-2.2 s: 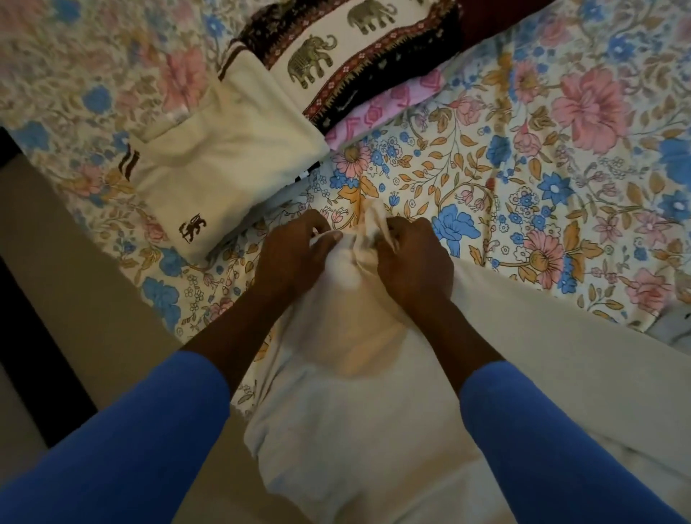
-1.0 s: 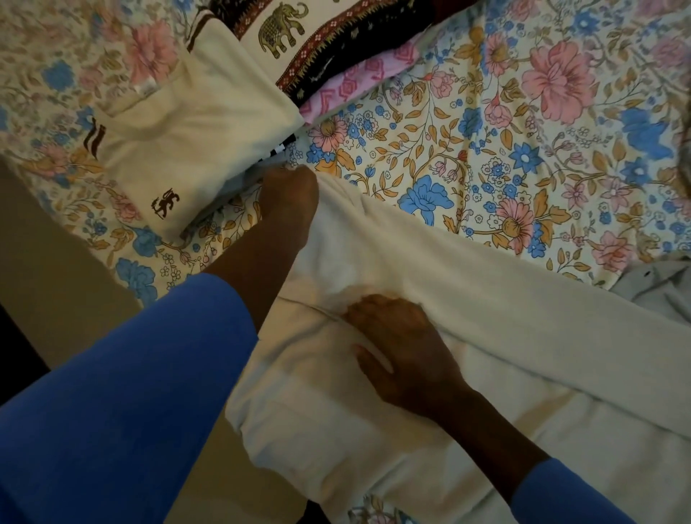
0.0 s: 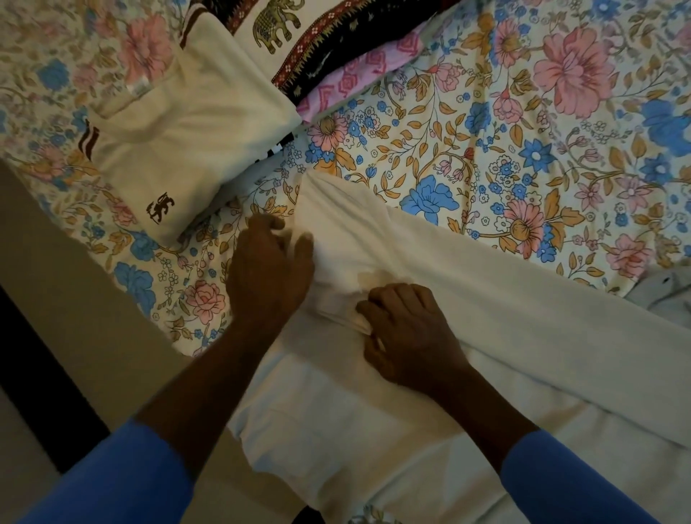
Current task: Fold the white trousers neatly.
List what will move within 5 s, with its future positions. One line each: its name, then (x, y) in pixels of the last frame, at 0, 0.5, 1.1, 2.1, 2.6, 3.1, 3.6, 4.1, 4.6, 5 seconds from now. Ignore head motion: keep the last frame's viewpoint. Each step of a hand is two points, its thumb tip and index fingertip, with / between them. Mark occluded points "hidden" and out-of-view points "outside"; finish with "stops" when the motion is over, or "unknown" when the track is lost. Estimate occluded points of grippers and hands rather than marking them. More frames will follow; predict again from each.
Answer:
cream white garment: (486, 362) (485, 386) (482, 371) (456, 418) (446, 388) (446, 412) (474, 457) (477, 358) (497, 367) (471, 362)
left hand: (306, 229)/(281, 226) (279, 283)/(269, 272) (331, 211)/(309, 188) (216, 414)/(205, 405) outside/(428, 502) (390, 518)/(417, 499) outside/(420, 509) (454, 348)/(461, 337) (382, 435)/(380, 367) (308, 364)/(313, 372)
right hand: (369, 329)/(368, 305) (390, 299)/(389, 282) (410, 257)/(425, 245) outside/(459, 512) outside outside outside outside (520, 449)/(561, 417) (431, 405)/(450, 369)

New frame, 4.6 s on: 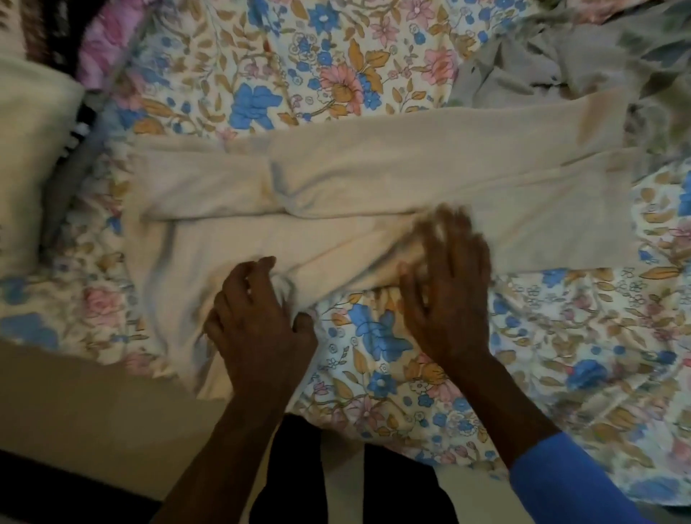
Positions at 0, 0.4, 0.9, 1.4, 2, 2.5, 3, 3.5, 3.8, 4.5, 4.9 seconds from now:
cream white garment: (362, 211) (331, 214) (308, 213) (335, 211) (330, 214) (310, 212) (306, 209) (357, 204) (304, 205) (316, 208) (270, 207)
left hand: (306, 324)/(273, 269) (193, 295)/(204, 300) (239, 192)/(244, 169) (327, 217)/(325, 196) (178, 268)/(141, 246) (113, 186)/(107, 181) (139, 241)/(153, 259) (271, 239)/(266, 222) (384, 221)/(366, 181) (390, 221)/(375, 177) (290, 183)/(300, 185)
right hand: (410, 264)/(427, 220) (327, 273)/(335, 238) (443, 211)/(457, 184) (592, 163)/(626, 143) (270, 258)/(269, 227) (226, 178)/(227, 175) (247, 214)/(249, 229) (317, 211)/(313, 197) (554, 174)/(618, 170) (578, 148)/(617, 161) (320, 186)/(334, 154)

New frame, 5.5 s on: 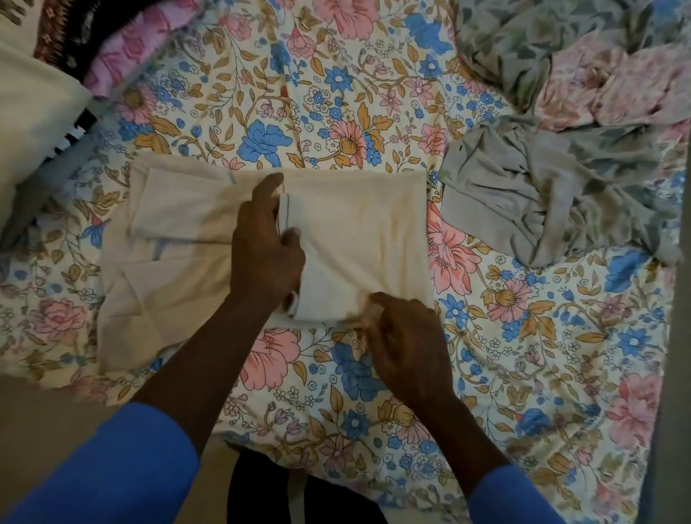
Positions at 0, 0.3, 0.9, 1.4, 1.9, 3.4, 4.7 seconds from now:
cream white garment: (302, 248) (291, 251) (133, 230) (90, 242) outside outside hidden
grey-green geometric pattern shirt: (551, 167) (551, 167) (551, 167) (551, 167) (551, 167) (551, 167) (524, 164)
left hand: (296, 231)/(276, 178) (321, 316)/(324, 289) (144, 209)/(176, 226) (118, 252)/(103, 223) (109, 133)/(205, 165) outside (381, 193)/(367, 155)
right hand: (372, 311)/(378, 296) (397, 273)/(436, 265) (139, 261)/(149, 224) (223, 253)/(267, 237) (150, 137)/(155, 125) outside/(0, 55) (536, 191)/(581, 175)

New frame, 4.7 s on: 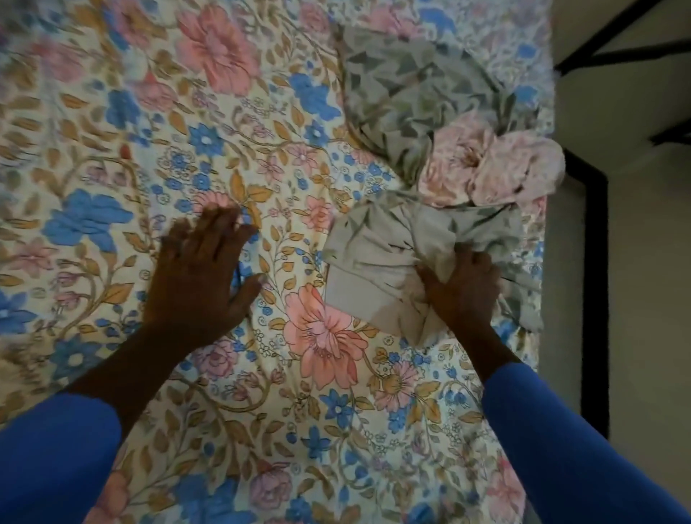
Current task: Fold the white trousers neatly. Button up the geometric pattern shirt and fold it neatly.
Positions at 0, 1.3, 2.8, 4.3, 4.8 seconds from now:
grey-green geometric pattern shirt: (421, 221) hidden hidden (233, 362) (236, 365)

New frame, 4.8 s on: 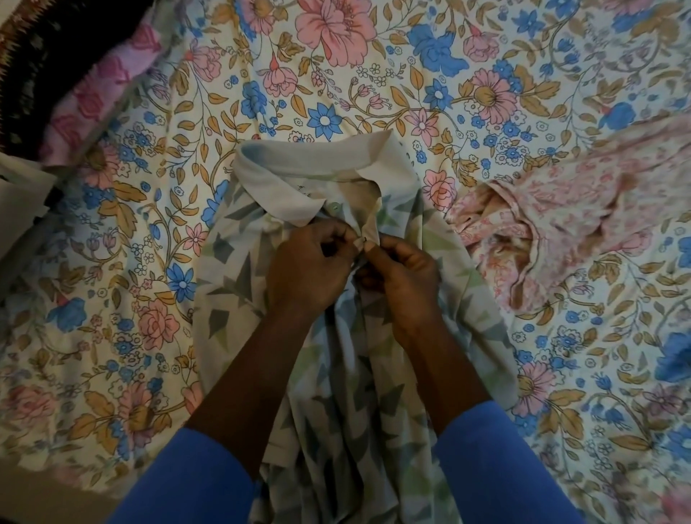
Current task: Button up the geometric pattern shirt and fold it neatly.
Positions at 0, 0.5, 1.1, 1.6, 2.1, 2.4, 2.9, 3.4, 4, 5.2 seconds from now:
grey-green geometric pattern shirt: (351, 346) (352, 347) (353, 347) (352, 336) (354, 326) (352, 331) (351, 335) (351, 336) (351, 335) (349, 315)
left hand: (358, 239)/(358, 239) (366, 232)/(359, 236) (356, 236)/(347, 239) (342, 199)/(338, 206) (343, 193)/(340, 198) (354, 202)/(356, 210) (357, 205)/(353, 211) (370, 199)/(364, 219) (357, 212)/(360, 218) (248, 159)/(250, 162)
right hand: (369, 247)/(364, 243) (367, 248)/(365, 244) (384, 220)/(373, 239) (370, 214)/(370, 214) (366, 215)/(366, 212) (365, 219)/(367, 209) (366, 215)/(364, 206) (361, 221)/(360, 216) (361, 212)/(360, 215) (418, 163)/(404, 164)

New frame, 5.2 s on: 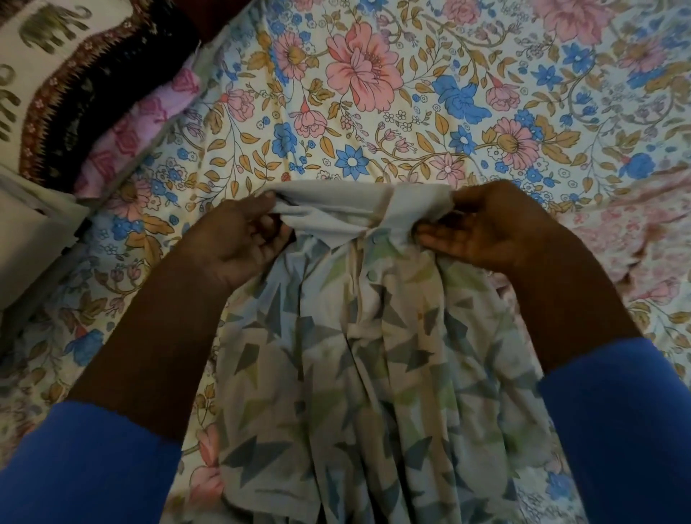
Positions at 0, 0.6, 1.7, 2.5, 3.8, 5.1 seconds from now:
grey-green geometric pattern shirt: (373, 357) (366, 399) (355, 436) (346, 391) (357, 369) (338, 381)
left hand: (277, 198)/(279, 200) (255, 249)/(281, 234) (233, 245)/(288, 254) (274, 256)/(266, 236) (243, 219)/(241, 210) (127, 354)/(124, 357)
right hand: (444, 206)/(429, 206) (434, 268)/(420, 248) (416, 317)/(409, 293) (419, 262)/(412, 239) (429, 210)/(423, 201) (207, 348)/(178, 325)

